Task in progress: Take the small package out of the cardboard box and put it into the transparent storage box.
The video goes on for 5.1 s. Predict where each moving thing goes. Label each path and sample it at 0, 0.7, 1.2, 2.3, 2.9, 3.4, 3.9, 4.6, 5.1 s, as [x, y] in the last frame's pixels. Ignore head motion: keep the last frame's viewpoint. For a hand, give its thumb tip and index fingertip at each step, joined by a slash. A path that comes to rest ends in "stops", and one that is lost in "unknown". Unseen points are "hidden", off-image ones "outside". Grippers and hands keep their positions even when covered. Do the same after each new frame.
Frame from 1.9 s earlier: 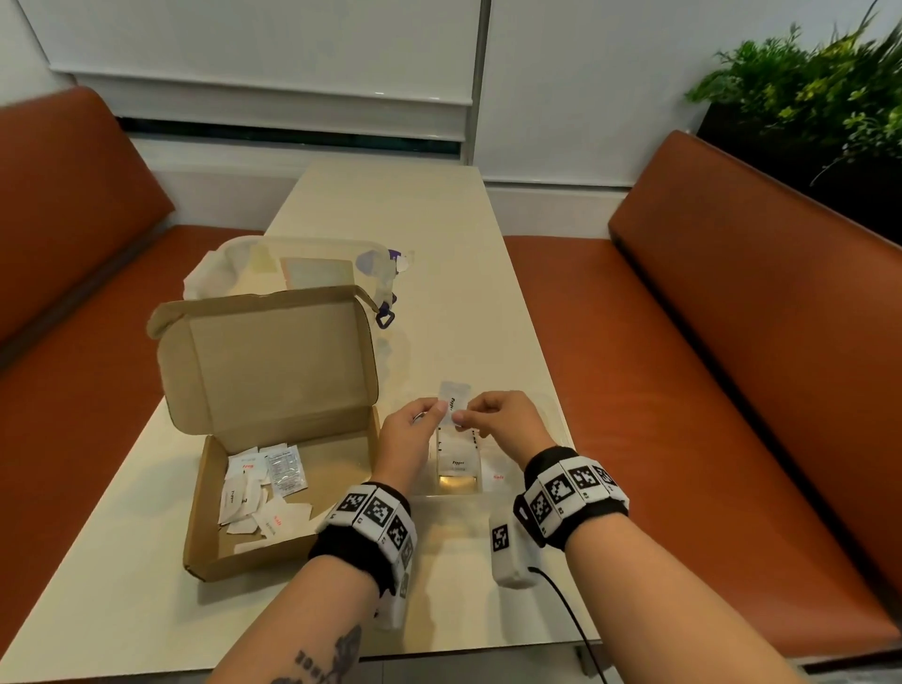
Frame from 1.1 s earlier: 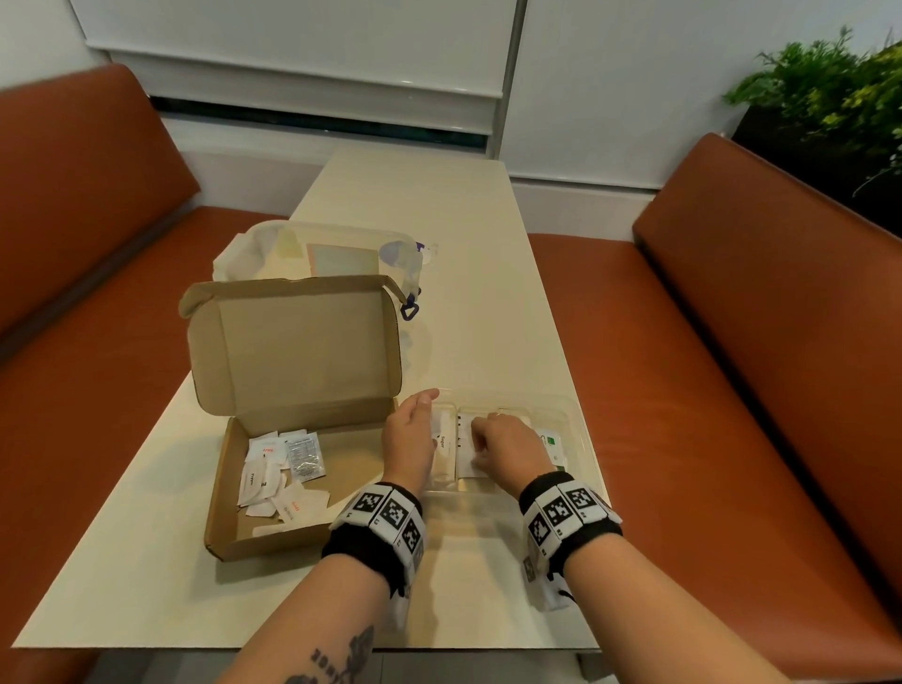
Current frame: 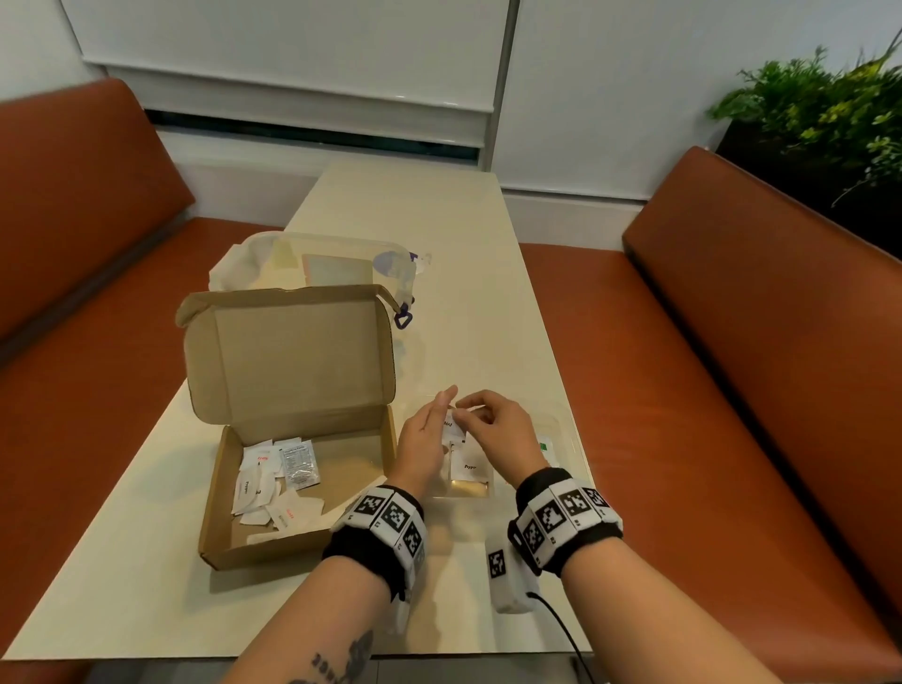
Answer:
white pepper packet: [454, 426] [475, 413] [476, 446] [463, 446] [466, 452] [469, 457] [469, 457] [469, 457] hidden
bunch of small white packets: [262, 478] [262, 478] [262, 478] [262, 478] [262, 478] [288, 459] [279, 449] [280, 434] [314, 389]
left hand: [443, 391]/[461, 383] [474, 419]/[458, 399] [460, 431]/[470, 421] [403, 455]/[434, 425] [359, 426]/[376, 404] [264, 471]/[256, 453] [260, 459]/[252, 448] [277, 467]/[276, 449] [261, 383]/[285, 400]
right hand: [457, 407]/[455, 411] [480, 426]/[487, 429] [483, 437]/[478, 433] [466, 457]/[461, 447] [399, 426]/[401, 422] [307, 462]/[312, 472] [303, 462]/[303, 460] [286, 448]/[296, 454] [310, 397]/[319, 388]

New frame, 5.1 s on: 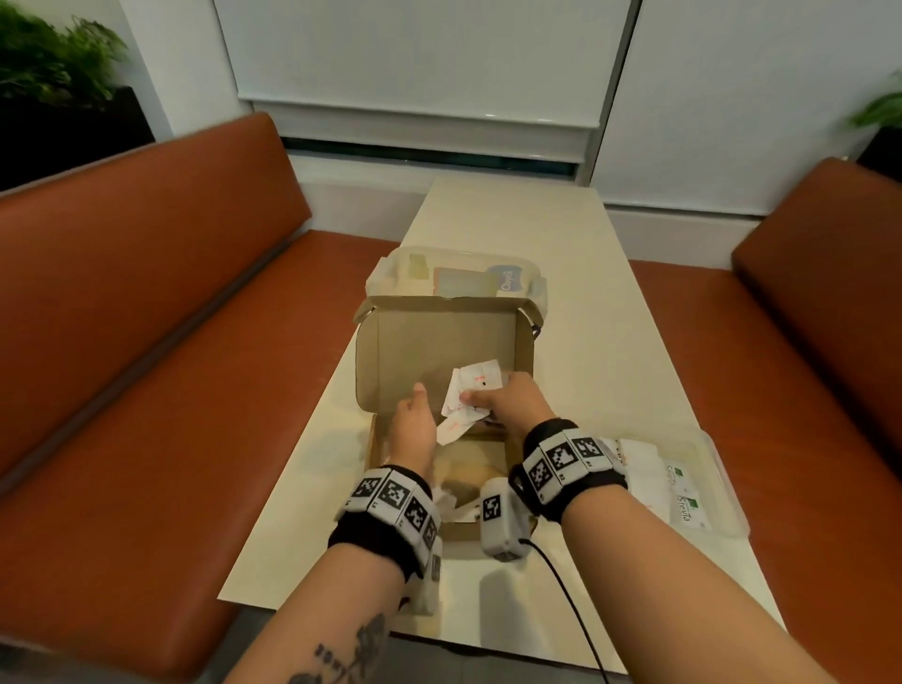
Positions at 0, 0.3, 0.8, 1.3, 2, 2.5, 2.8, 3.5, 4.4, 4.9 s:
bunch of small white packets: [469, 394] [513, 390] [596, 429] [614, 448] [634, 456] [611, 454] [610, 454] [599, 449] [556, 436] [560, 439]
Stevia sweetener packet: hidden hidden hidden [672, 418] [674, 448] [687, 489] [681, 487] hidden [690, 481] [690, 481]
left hand: [418, 384]/[432, 402] [492, 366]/[525, 375] [596, 411]/[595, 414] [618, 439]/[617, 439] [638, 440]/[640, 435] [607, 438]/[608, 438] [605, 440]/[607, 440] [589, 434]/[599, 430] [551, 424]/[551, 413] [554, 425]/[556, 416]
right hand: [464, 401]/[470, 393] [504, 390]/[507, 380] [618, 410]/[599, 411] [669, 418]/[665, 410] [679, 442]/[684, 428] [698, 494]/[693, 482] [683, 505]/[677, 482] [611, 473]/[627, 463] [616, 470]/[608, 475] [609, 479]/[612, 476]

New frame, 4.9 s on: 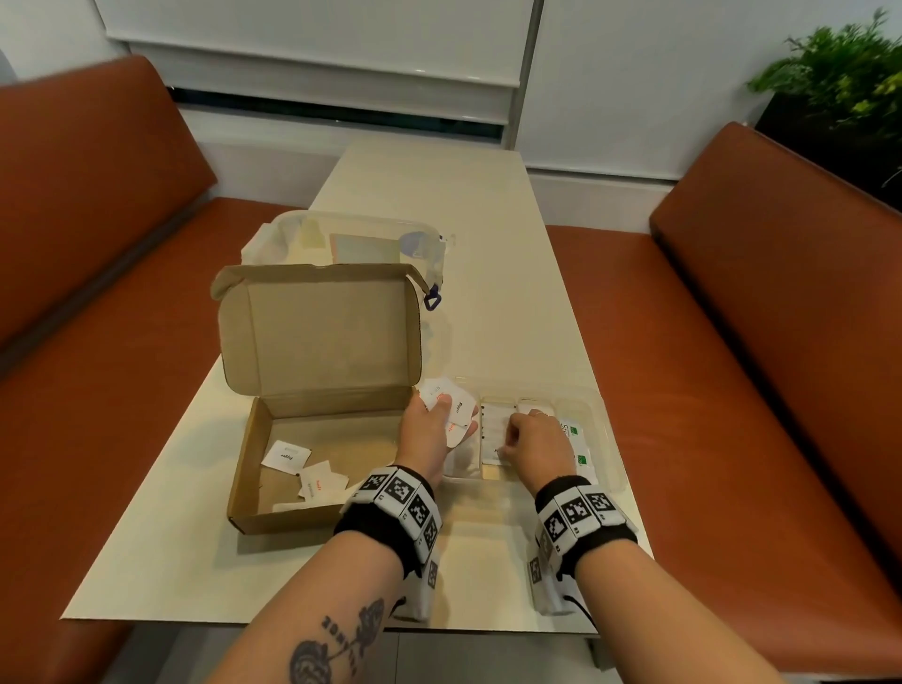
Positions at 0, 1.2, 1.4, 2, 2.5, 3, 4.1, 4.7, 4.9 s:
bunch of small white packets: [451, 409] [463, 409] [460, 406] [461, 408] [462, 409] [461, 410] [496, 408] [510, 405] [513, 403]
white pepper packet: [495, 436] [518, 391] [507, 427] [497, 435] [495, 437] [497, 452] hidden hidden hidden
left hand: [446, 395]/[450, 386] [464, 404]/[472, 393] [462, 403]/[470, 392] [462, 404]/[467, 391] [464, 405]/[468, 390] [462, 404]/[466, 394] [508, 416]/[513, 398] [508, 408]/[518, 394] [508, 406]/[518, 385]
right hand: [505, 444]/[508, 441] [530, 397]/[529, 397] [524, 422]/[517, 422] [503, 436]/[504, 435] [505, 443]/[506, 443] [474, 423]/[486, 422] [520, 403]/[531, 400] [515, 429]/[530, 422] [518, 436]/[529, 416]

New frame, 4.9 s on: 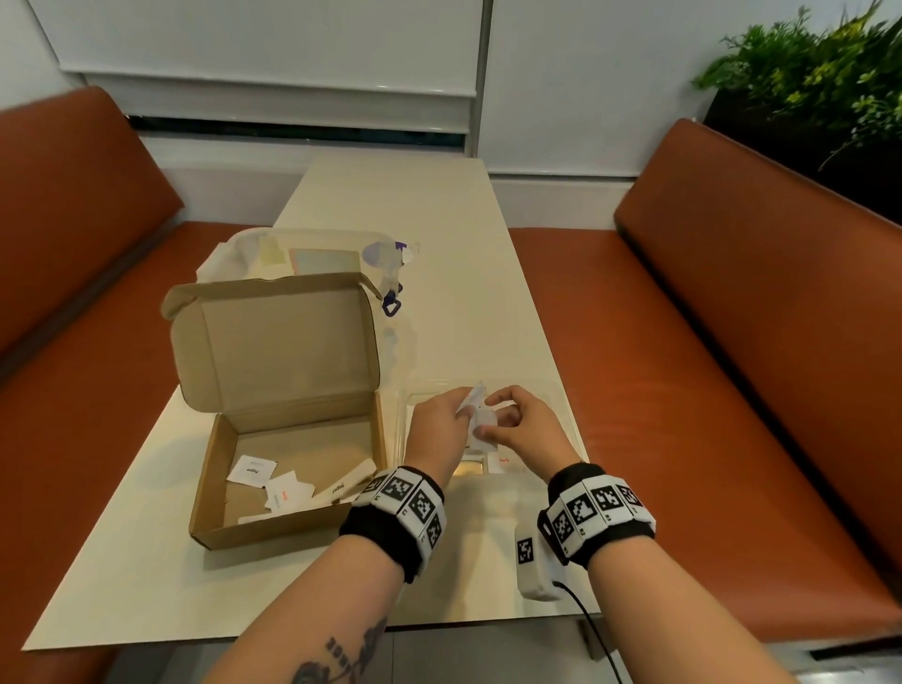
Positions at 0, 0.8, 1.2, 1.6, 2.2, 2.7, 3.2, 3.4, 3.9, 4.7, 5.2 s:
bunch of small white packets: [471, 399] [442, 410] [448, 412] [456, 421] [446, 413] [465, 409] [461, 409] [453, 406] [440, 416] [457, 419] [460, 415]
white salt packet: [482, 429] [498, 445] [495, 444] [497, 448] [500, 454] [500, 454] [500, 454] [500, 454] hidden hidden hidden
white salt packet: hidden hidden hidden hidden [483, 407] [484, 393] [494, 422] [486, 412] [500, 450] stops
left hand: [466, 403]/[475, 382] [455, 421]/[452, 403] [463, 429]/[461, 410] [450, 432]/[471, 414] [445, 408]/[459, 400] [475, 411]/[479, 399] [472, 409]/[477, 404] [467, 407]/[470, 398] [449, 406]/[455, 403] [452, 419]/[462, 401] [456, 406]/[464, 393]
right hand: [477, 431]/[487, 411] [502, 455]/[503, 454] [499, 453]/[509, 443] [456, 434]/[450, 407] [478, 412]/[475, 413] [483, 400]/[490, 393] [487, 405]/[483, 402] [475, 400]/[479, 395] [499, 452]/[508, 449] [481, 414]/[496, 412] [480, 412]/[484, 406]

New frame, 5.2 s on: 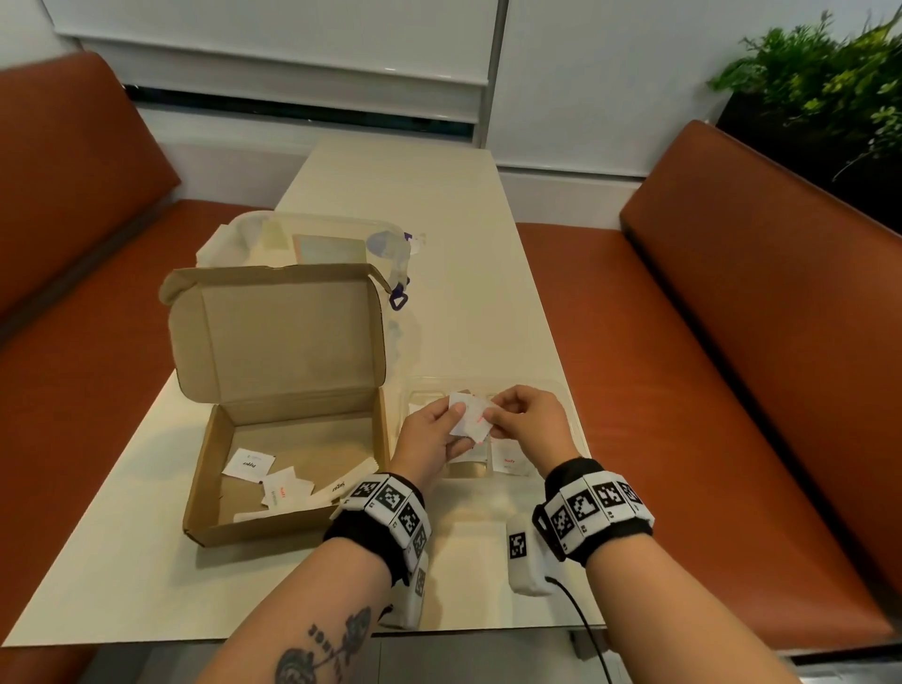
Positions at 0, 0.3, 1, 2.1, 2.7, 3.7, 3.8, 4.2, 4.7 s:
bunch of small white packets: [467, 416] [467, 419] [449, 411] hidden hidden hidden hidden hidden hidden
white salt packet: hidden [493, 413] [507, 452] [506, 457] hidden hidden hidden hidden hidden
white salt packet: hidden hidden hidden [489, 407] [512, 440] [506, 453] [506, 453] [507, 459] [509, 465]
left hand: [463, 406]/[472, 394] [476, 415]/[480, 399] [457, 401]/[463, 397] [480, 389]/[499, 387] [506, 490]/[503, 481] [510, 506]/[505, 496] [510, 505]/[504, 495] [512, 492]/[506, 474] [263, 390]/[297, 407]
right hand: [487, 414]/[492, 408] [500, 416]/[514, 412] [512, 438]/[516, 442] [484, 404]/[489, 404] [519, 431]/[520, 431] [510, 478]/[523, 470] [510, 476]/[523, 470] [501, 438]/[515, 438] [339, 477]/[328, 454]

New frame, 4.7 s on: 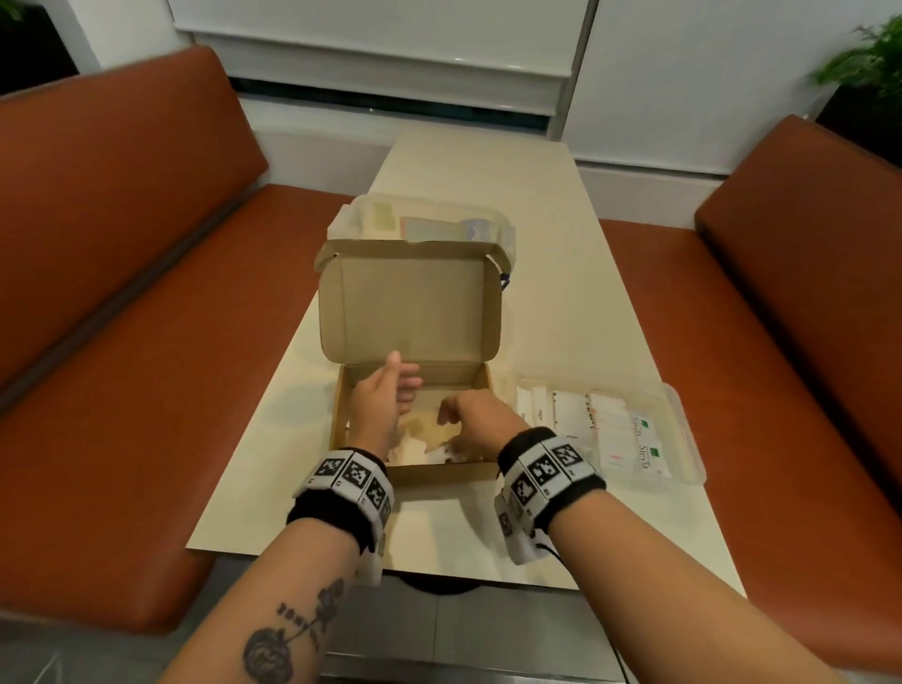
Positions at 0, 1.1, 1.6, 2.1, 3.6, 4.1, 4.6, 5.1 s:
long white stick packet: hidden [382, 384] [369, 394] [389, 387] [380, 373] [403, 393] [400, 396] [393, 397]
small bunch of white sachets: [410, 450] [410, 450] [410, 450] [410, 450] [405, 392] [397, 405] [394, 408] [386, 410]
left hand: [393, 354]/[420, 372] [370, 353]/[382, 354] [357, 358]/[374, 357] [376, 352]/[388, 355] [390, 342]/[415, 359] [398, 378]/[392, 365] [395, 382]/[390, 367] [384, 383]/[381, 369]
right hand: [453, 440]/[440, 418] [407, 458]/[411, 437] [420, 464]/[422, 463] [411, 385]/[411, 393] [397, 387]/[396, 374] [460, 446]/[451, 430] [456, 446]/[453, 441] [429, 385]/[432, 385]

